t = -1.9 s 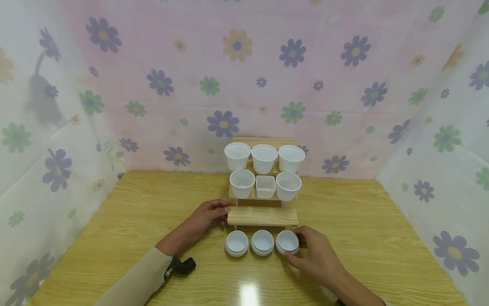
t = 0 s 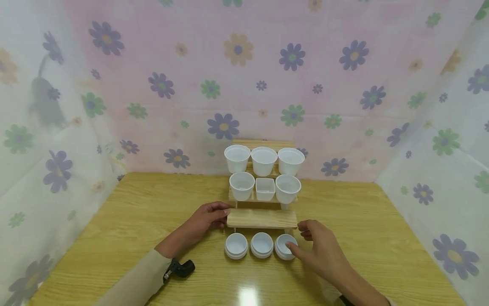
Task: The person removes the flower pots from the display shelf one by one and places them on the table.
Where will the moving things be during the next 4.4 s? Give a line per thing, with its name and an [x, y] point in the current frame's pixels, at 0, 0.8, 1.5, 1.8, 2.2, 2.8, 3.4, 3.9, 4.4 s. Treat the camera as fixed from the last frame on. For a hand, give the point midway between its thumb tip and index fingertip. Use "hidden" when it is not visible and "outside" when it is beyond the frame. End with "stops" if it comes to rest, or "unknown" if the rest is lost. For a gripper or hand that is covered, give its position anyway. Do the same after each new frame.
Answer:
right hand: [286, 237] [289, 218] [289, 200] [287, 195] [285, 189] [283, 187] [283, 188] [286, 189] [287, 191]

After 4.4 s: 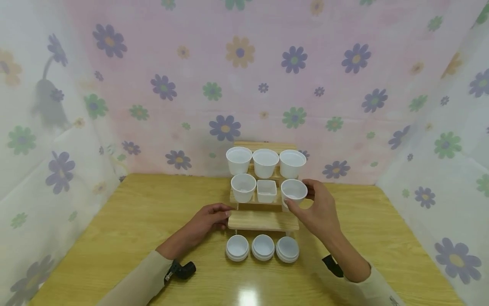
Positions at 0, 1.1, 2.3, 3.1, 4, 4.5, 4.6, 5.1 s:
round tapered white pot: [293, 193] [298, 198] [306, 210] [310, 218] [313, 227] [316, 232] [316, 233] [315, 240]
right hand: [288, 193] [294, 198] [300, 208] [304, 217] [305, 225] [307, 230] [307, 231] [306, 237]

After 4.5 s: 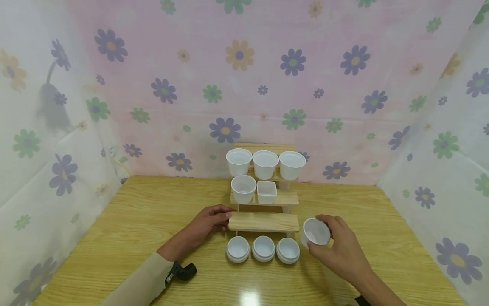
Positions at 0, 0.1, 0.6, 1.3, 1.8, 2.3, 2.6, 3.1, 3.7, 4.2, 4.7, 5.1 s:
round tapered white pot: [316, 233] [316, 234] [315, 241] [313, 246] [313, 247] [312, 246] [308, 250] stops
right hand: [307, 231] [307, 232] [306, 238] [304, 244] [304, 245] [303, 243] [301, 237] [300, 230] [296, 220] [293, 214] [286, 208] [282, 205]

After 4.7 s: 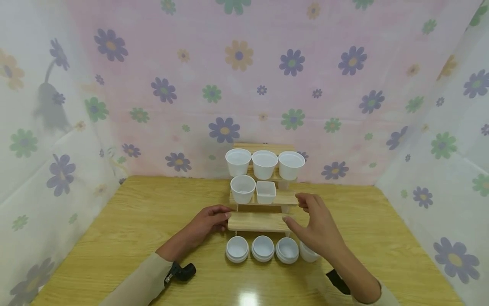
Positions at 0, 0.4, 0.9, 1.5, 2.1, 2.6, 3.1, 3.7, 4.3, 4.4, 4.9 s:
right hand: [285, 207] [281, 204] [275, 198] [269, 192] [266, 190] [263, 190] [261, 190] [261, 190] [265, 190] stops

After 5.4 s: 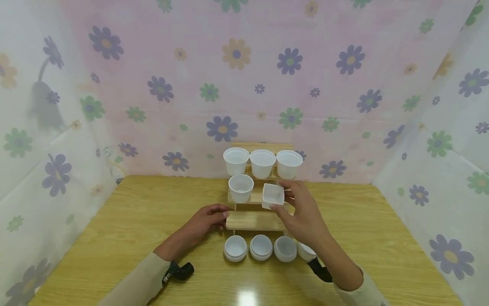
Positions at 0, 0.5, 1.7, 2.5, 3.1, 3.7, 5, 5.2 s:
small square white pot: [273, 196] [275, 198] [294, 205] [306, 210] [314, 214] [320, 218] [335, 229] [335, 234]
right hand: [270, 196] [272, 198] [291, 205] [303, 209] [311, 213] [316, 216] [330, 229] [331, 234]

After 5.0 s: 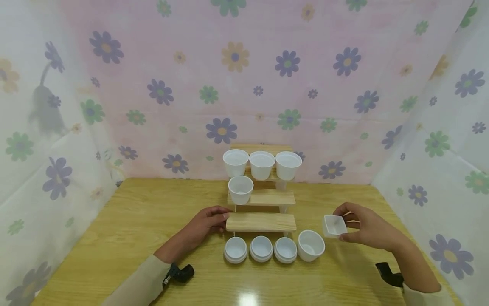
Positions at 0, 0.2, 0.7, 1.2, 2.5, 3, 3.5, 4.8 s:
small square white pot: [334, 227] [334, 232] [333, 240] stops
right hand: [330, 227] [331, 232] [329, 241] [328, 244] [322, 234] [312, 218] [308, 210] [286, 199]

